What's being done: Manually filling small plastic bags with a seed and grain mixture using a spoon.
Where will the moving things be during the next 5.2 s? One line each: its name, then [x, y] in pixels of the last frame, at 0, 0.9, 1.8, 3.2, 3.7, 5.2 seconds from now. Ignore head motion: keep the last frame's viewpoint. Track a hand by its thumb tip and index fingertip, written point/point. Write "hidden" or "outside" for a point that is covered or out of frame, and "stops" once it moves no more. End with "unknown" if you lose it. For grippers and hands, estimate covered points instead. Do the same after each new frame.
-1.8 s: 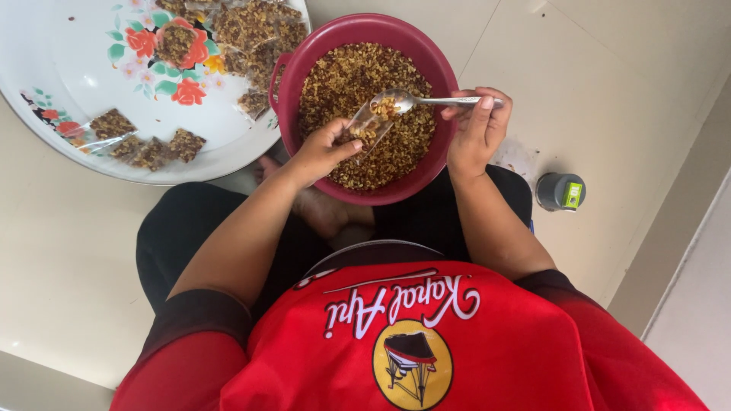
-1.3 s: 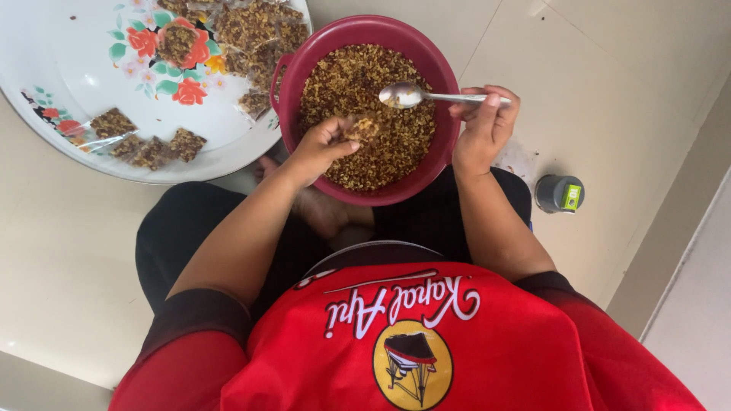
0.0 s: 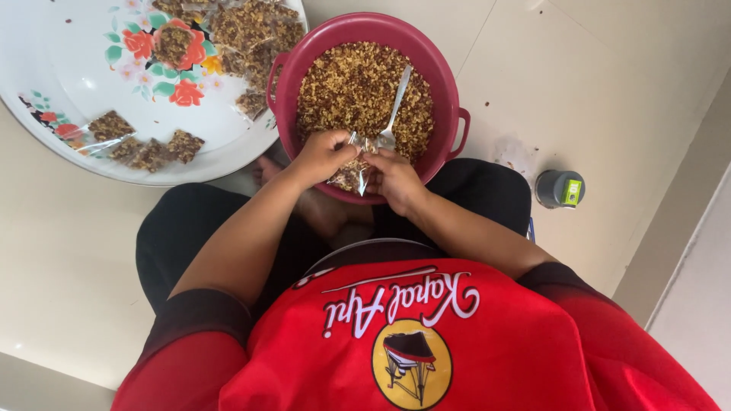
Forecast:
small clear plastic bag: [355, 167] [359, 158] [359, 134] [360, 155] stops
left hand: [354, 155]/[349, 158] [361, 142]/[361, 137] [344, 196]/[351, 155] [363, 172]/[362, 148] [359, 169]/[359, 158] [364, 172]/[363, 142]
right hand: [366, 154]/[364, 157] [357, 154]/[362, 137] [369, 132]/[365, 129] [368, 144]/[362, 139] [370, 139]/[364, 133] [366, 146]/[358, 135]

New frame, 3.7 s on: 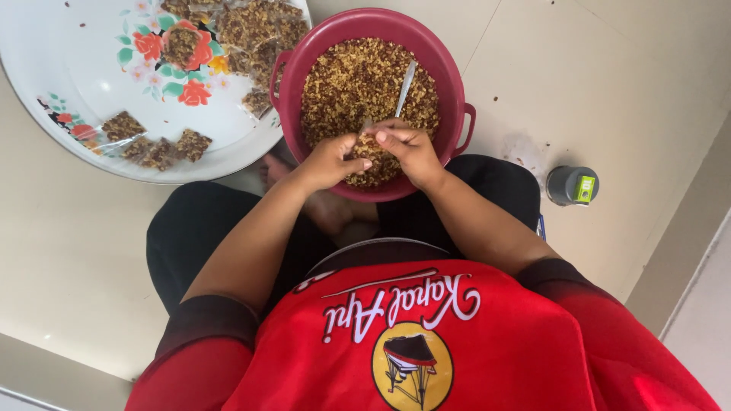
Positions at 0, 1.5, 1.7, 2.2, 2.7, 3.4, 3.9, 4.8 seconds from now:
small clear plastic bag: [368, 148] [364, 155] [362, 149] [362, 162] [360, 156] [231, 114] [218, 147] [218, 139]
left hand: [366, 168]/[367, 156] [371, 171]/[370, 140] [369, 156]/[369, 142] [369, 154]/[367, 148] [368, 151]/[366, 143] [234, 111]/[236, 104] [209, 158]/[218, 156] [228, 142]/[217, 122]
right hand: [377, 137]/[370, 132] [372, 144]/[364, 133] [376, 139]/[373, 130] [374, 143]/[376, 145] [362, 168]/[371, 158] [381, 148]/[378, 144] [371, 181]/[369, 180] [502, 386]/[525, 323]

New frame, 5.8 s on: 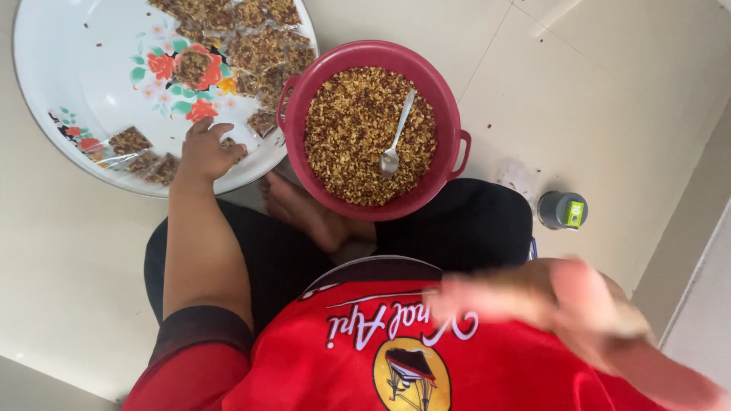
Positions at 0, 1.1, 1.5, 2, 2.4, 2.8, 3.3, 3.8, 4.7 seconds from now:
small clear plastic bag: hidden [518, 185] [547, 150] [364, 151] [365, 157] [383, 182] [385, 196] [377, 199] [369, 184]
left hand: [241, 147]/[230, 128] [328, 161]/[327, 147] [329, 158]/[325, 143] [355, 152]/[350, 127] [353, 155]/[350, 137] [361, 163]/[366, 155] [370, 175]/[374, 169] [374, 180]/[375, 181] [375, 200]/[375, 162]
right hand: [487, 286]/[453, 296] [519, 212]/[518, 212] [535, 143]/[547, 136] [377, 168]/[382, 158] [376, 175]/[379, 163] [415, 143]/[369, 150] [389, 159]/[374, 160] [385, 170]/[389, 174] [374, 187]/[383, 202]

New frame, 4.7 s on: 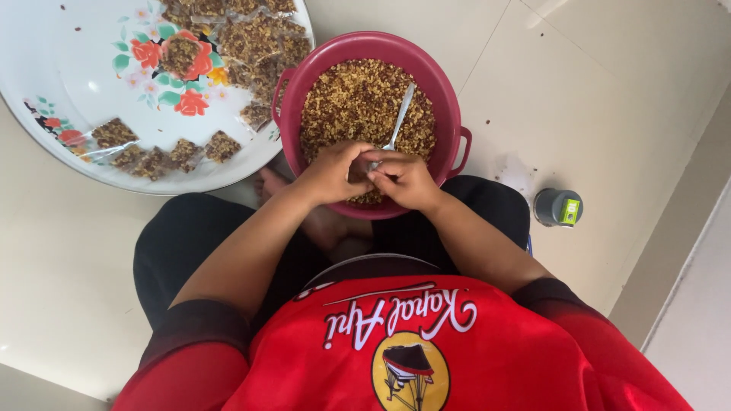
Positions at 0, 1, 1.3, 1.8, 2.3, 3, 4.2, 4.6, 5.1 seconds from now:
small clear plastic bag: [365, 171] [357, 154] [360, 160] [372, 160] [365, 180] [364, 174] [360, 166] [359, 157] [355, 155]
left hand: [372, 188]/[372, 148] [367, 168]/[362, 137] [365, 168]/[369, 141] [363, 158]/[373, 146] [364, 161]/[367, 152] [365, 158]/[365, 162] [360, 182]/[371, 151] [372, 167]/[365, 143] [367, 164]/[361, 144]
right hand: [371, 175]/[381, 190] [378, 164]/[373, 153] [374, 165]/[375, 158] [373, 161]/[377, 148] [378, 163]/[371, 145] [366, 183]/[372, 180] [363, 175]/[362, 164] [395, 128]/[416, 113] [430, 107]/[427, 102]

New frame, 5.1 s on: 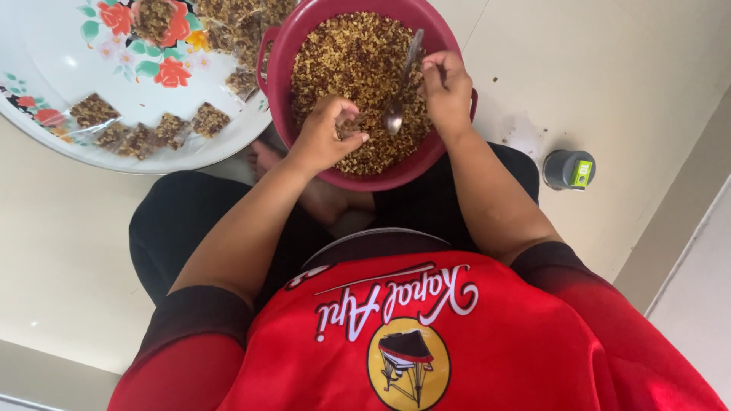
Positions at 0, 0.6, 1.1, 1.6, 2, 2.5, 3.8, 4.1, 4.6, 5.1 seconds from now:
metal spoon: [404, 78] [395, 80] [419, 69] [433, 74] [431, 85] [419, 95] [392, 98] [399, 98] [453, 71] [445, 74]
small clear plastic bag: [348, 127] [349, 126] [349, 125] [353, 124] [353, 121] [356, 122] [348, 100] [350, 104] [364, 116] [363, 119]
left hand: [362, 137]/[354, 114] [362, 136]/[354, 117] [361, 136]/[354, 115] [364, 135]/[356, 113] [363, 134]/[354, 110] [368, 139]/[356, 108] [350, 113]/[351, 93] [360, 128]/[352, 92] [361, 143]/[360, 113] [360, 146]/[362, 117]
right hand: [428, 69]/[426, 63] [402, 85]/[407, 57] [422, 61]/[416, 62] [446, 56]/[441, 55] [444, 72]/[443, 63] [423, 82]/[422, 77] [405, 83]/[397, 87] [413, 82]/[407, 86] [479, 56]/[481, 48] [467, 60]/[470, 50]

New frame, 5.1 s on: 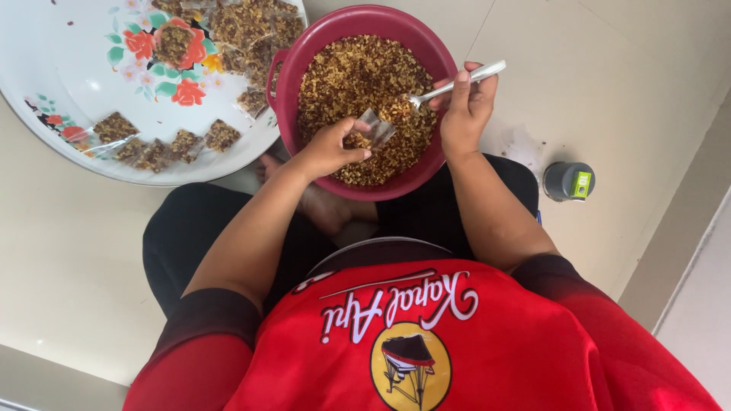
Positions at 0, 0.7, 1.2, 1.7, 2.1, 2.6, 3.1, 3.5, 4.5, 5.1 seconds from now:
metal spoon: [445, 88] [443, 89] [453, 84] [417, 106] [402, 117] [453, 79] [445, 82] [427, 102] [404, 117] [404, 117]
small clear plastic bag: [368, 132] [369, 133] [369, 130] [360, 122] [356, 123] [366, 129] [365, 126] [361, 124] [367, 140] [361, 155]
left hand: [365, 158]/[367, 130] [365, 157]/[363, 129] [362, 154]/[361, 129] [359, 139]/[363, 117] [360, 136]/[359, 119] [365, 152]/[360, 126] [363, 151]/[362, 130] [363, 145]/[364, 126] [363, 141]/[354, 148] [361, 143]/[354, 147]
right hand: [466, 75]/[468, 66] [462, 78]/[466, 68] [480, 83]/[485, 67] [427, 86]/[428, 87] [415, 98]/[414, 99] [476, 68]/[483, 60] [462, 76]/[470, 66] [435, 92]/[440, 81] [363, 144]/[372, 144] [367, 141]/[366, 137]

